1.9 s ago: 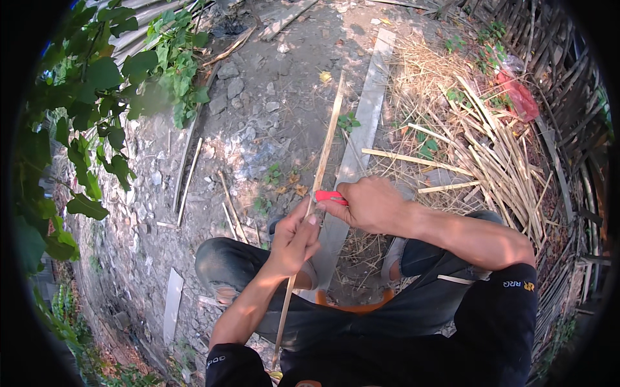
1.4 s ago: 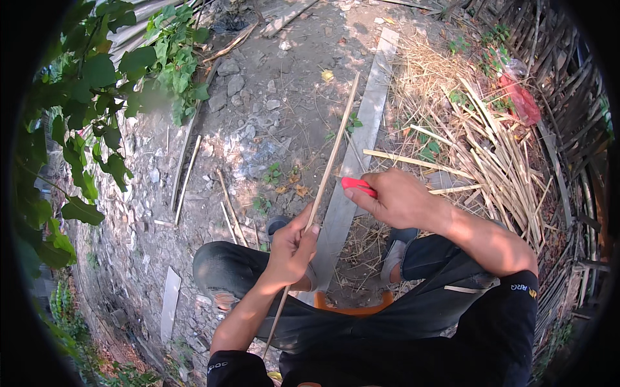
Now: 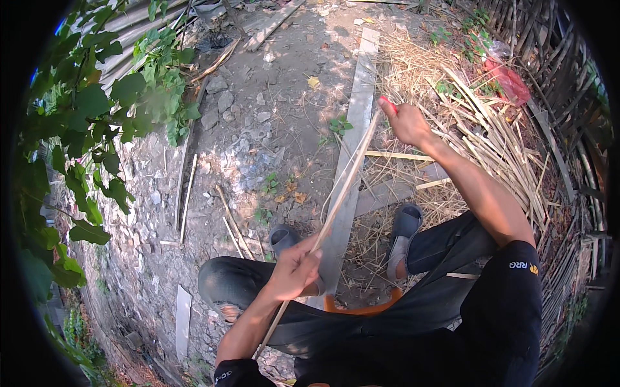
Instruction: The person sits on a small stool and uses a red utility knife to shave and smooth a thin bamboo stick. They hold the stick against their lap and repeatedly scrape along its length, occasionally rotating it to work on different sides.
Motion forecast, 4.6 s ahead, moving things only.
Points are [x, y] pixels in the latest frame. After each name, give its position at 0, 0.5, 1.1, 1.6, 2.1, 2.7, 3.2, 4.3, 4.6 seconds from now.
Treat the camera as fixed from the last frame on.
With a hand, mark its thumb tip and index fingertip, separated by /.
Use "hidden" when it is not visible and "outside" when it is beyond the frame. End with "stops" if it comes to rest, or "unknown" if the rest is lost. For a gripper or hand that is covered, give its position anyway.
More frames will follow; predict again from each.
thin bamboo stick: [321, 238] [310, 219] [314, 228] [298, 220] [301, 220] [301, 229] [290, 239] [263, 116] [255, 112]
red utility knife: [390, 106] [345, 193] [368, 123] [422, 82] [326, 206] [354, 125] [428, 69] [347, 136] [345, 154]
left hand: [320, 254]/[327, 229] [313, 228]/[313, 204] [317, 234]/[312, 212] [306, 231]/[299, 206] [311, 226]/[312, 207] [310, 229]/[306, 212] [295, 255]/[295, 233] [285, 129]/[283, 127] [288, 127]/[290, 124]
right hand: [382, 100]/[398, 134] [334, 201]/[360, 204] [359, 127]/[380, 140] [415, 82]/[435, 110] [316, 215]/[342, 212] [344, 129]/[366, 136] [422, 69]/[433, 96] [331, 162]/[336, 146] [326, 182]/[329, 160]

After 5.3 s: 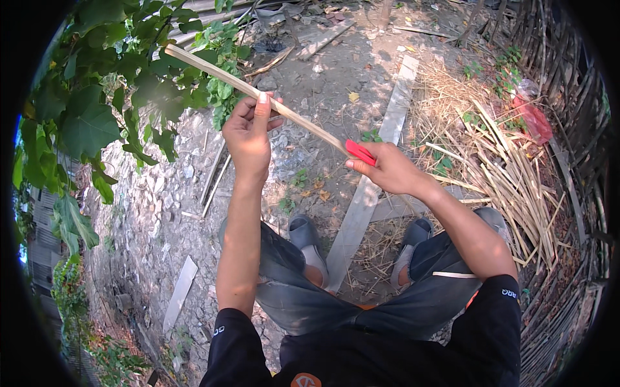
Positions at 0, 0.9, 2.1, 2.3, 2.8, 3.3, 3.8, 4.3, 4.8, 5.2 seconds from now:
thin bamboo stick: [288, 113] [350, 112] [335, 173] [334, 175] [319, 196] [285, 245] [305, 233] [313, 223] [305, 226] [289, 249]
red utility knife: [362, 154] [369, 144] [373, 142] [365, 156] [358, 147] [437, 90] [397, 111] [369, 143] [340, 189] [370, 159]
left hand: [262, 97]/[270, 94] [346, 116]/[350, 105] [341, 172]/[343, 160] [342, 173]/[342, 160] [324, 190]/[327, 173] [289, 248]/[294, 234] [306, 240]/[305, 221] [312, 236]/[313, 217] [314, 225]/[311, 205] [300, 250]/[298, 231]
right hand: [349, 165]/[356, 159] [346, 156]/[344, 153] [358, 143]/[374, 147] [355, 158]/[369, 163] [349, 151]/[370, 163] [434, 88]/[443, 116] [374, 119]/[385, 138] [342, 161]/[356, 166] [330, 197]/[356, 202] [358, 163]/[373, 174]

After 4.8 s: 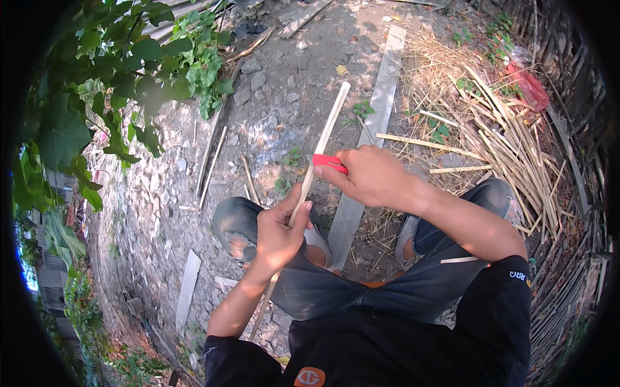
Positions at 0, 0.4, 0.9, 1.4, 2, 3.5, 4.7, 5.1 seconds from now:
thin bamboo stick: [298, 206] [285, 232] [312, 251] [306, 265] [314, 274] [327, 308] [353, 292] [351, 293]
red utility knife: [331, 164] [361, 129] [413, 91] [536, 342] outside [404, 253] [421, 253] [422, 244]
left hand: [308, 204]/[303, 183] [296, 231]/[292, 212] [313, 253]/[309, 233] [316, 264]/[310, 243] [321, 274]/[315, 253] [335, 309]/[332, 298] [362, 290]/[360, 279] [364, 290]/[361, 277]
right hand: [321, 172]/[350, 176] [347, 133]/[366, 144] [405, 90]/[421, 118] unknown

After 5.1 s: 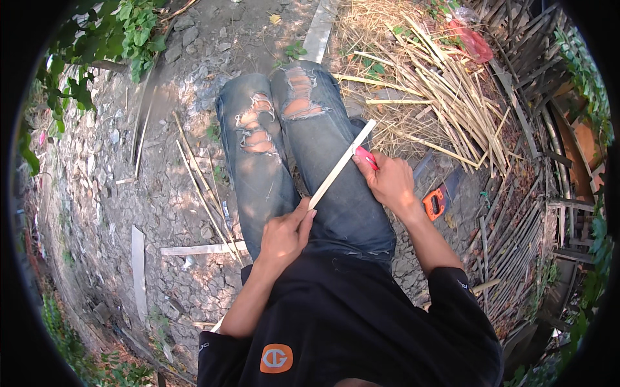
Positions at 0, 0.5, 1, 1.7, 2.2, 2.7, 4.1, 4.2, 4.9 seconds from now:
thin bamboo stick: [298, 221] [287, 231] [286, 228] [285, 228] [280, 231] [285, 228] [281, 227] stops
red utility knife: [368, 159] [372, 163] [423, 118] [375, 155] [408, 129] [354, 177] [378, 148] [407, 130] [384, 149]
left hand: [313, 214]/[306, 200] [298, 224]/[293, 211] [295, 227]/[295, 217] [303, 219]/[298, 202] [291, 227]/[291, 210] [296, 220]/[299, 200] [288, 228]/[289, 209] [286, 233]/[285, 214] [287, 230]/[283, 215]
right hand: [358, 159]/[375, 168] [362, 164]/[375, 173] [418, 120]/[416, 142] [364, 153]/[380, 167] [404, 129]/[409, 154] [343, 181]/[364, 186] [372, 144]/[387, 162] [390, 131]/[400, 152] [373, 148]/[388, 168]

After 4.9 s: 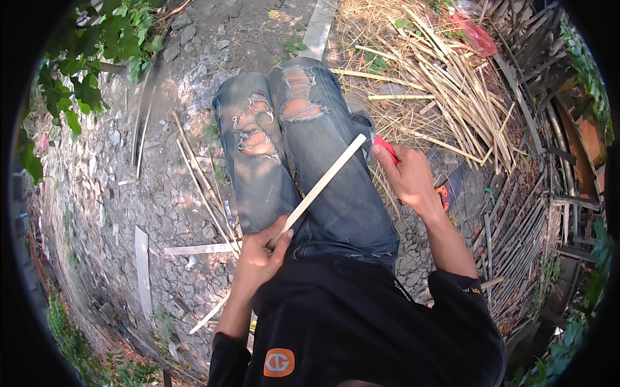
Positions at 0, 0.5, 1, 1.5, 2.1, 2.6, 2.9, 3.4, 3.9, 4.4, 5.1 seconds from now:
thin bamboo stick: [281, 232] [286, 228] [290, 224] [287, 223] [287, 221] [288, 218] [288, 216] [288, 217] [285, 220] [291, 220] [297, 214]
red utility knife: [386, 148] [356, 175] [381, 142] [358, 175] [378, 138] [362, 167] [381, 139] [360, 161] [406, 115] [348, 184] [355, 173]
left hand: [287, 232]/[284, 216] [292, 228]/[289, 210] [297, 225]/[294, 208] [293, 223]/[290, 208] [293, 220]/[294, 206] [292, 219]/[293, 207] [292, 217]/[292, 206] [290, 217]/[295, 212] [292, 220]/[298, 215] [298, 217]/[303, 210] [306, 208]/[307, 201]
right hand: [374, 148]/[390, 167] [347, 174]/[372, 181] [367, 141]/[384, 162] [345, 179]/[369, 182] [365, 139]/[386, 156] [351, 166]/[374, 172] [364, 141]/[385, 157] [346, 165]/[373, 171] [393, 110]/[406, 138] [344, 175]/[373, 184] [341, 176]/[373, 183]

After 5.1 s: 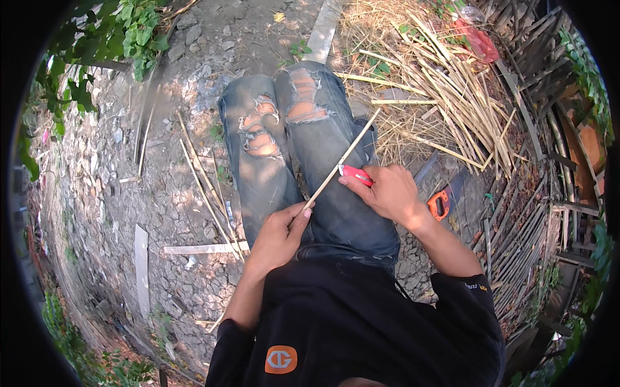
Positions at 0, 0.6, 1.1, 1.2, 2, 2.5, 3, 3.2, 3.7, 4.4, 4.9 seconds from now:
thin bamboo stick: [299, 216] [302, 212] [297, 213] [297, 213] [298, 212] [280, 217] [295, 208] [283, 219] [73, 260] [321, 145] [383, 145]
red utility knife: [357, 176] [370, 148] [423, 105] [404, 121] [357, 179] [427, 121] [356, 163] [415, 121] [391, 123] [394, 119] [425, 117]
left hand: [309, 210]/[310, 203] [310, 208]/[310, 202] [306, 210]/[305, 200] [307, 212]/[304, 202] [307, 211]/[302, 193] [292, 215]/[286, 196] [305, 208]/[300, 188] [289, 220]/[284, 200] [57, 308]/[48, 272] [241, 180]/[282, 157] [294, 227]/[317, 222]
right hand: [344, 179]/[375, 187] [358, 150]/[383, 161] [410, 97]/[419, 126] [390, 118]/[402, 145] [347, 180]/[373, 184] [416, 113]/[423, 136] [346, 167]/[368, 175] [408, 115]/[412, 139] [366, 123]/[372, 138] [398, 91]/[377, 96] [425, 97]/[407, 87]

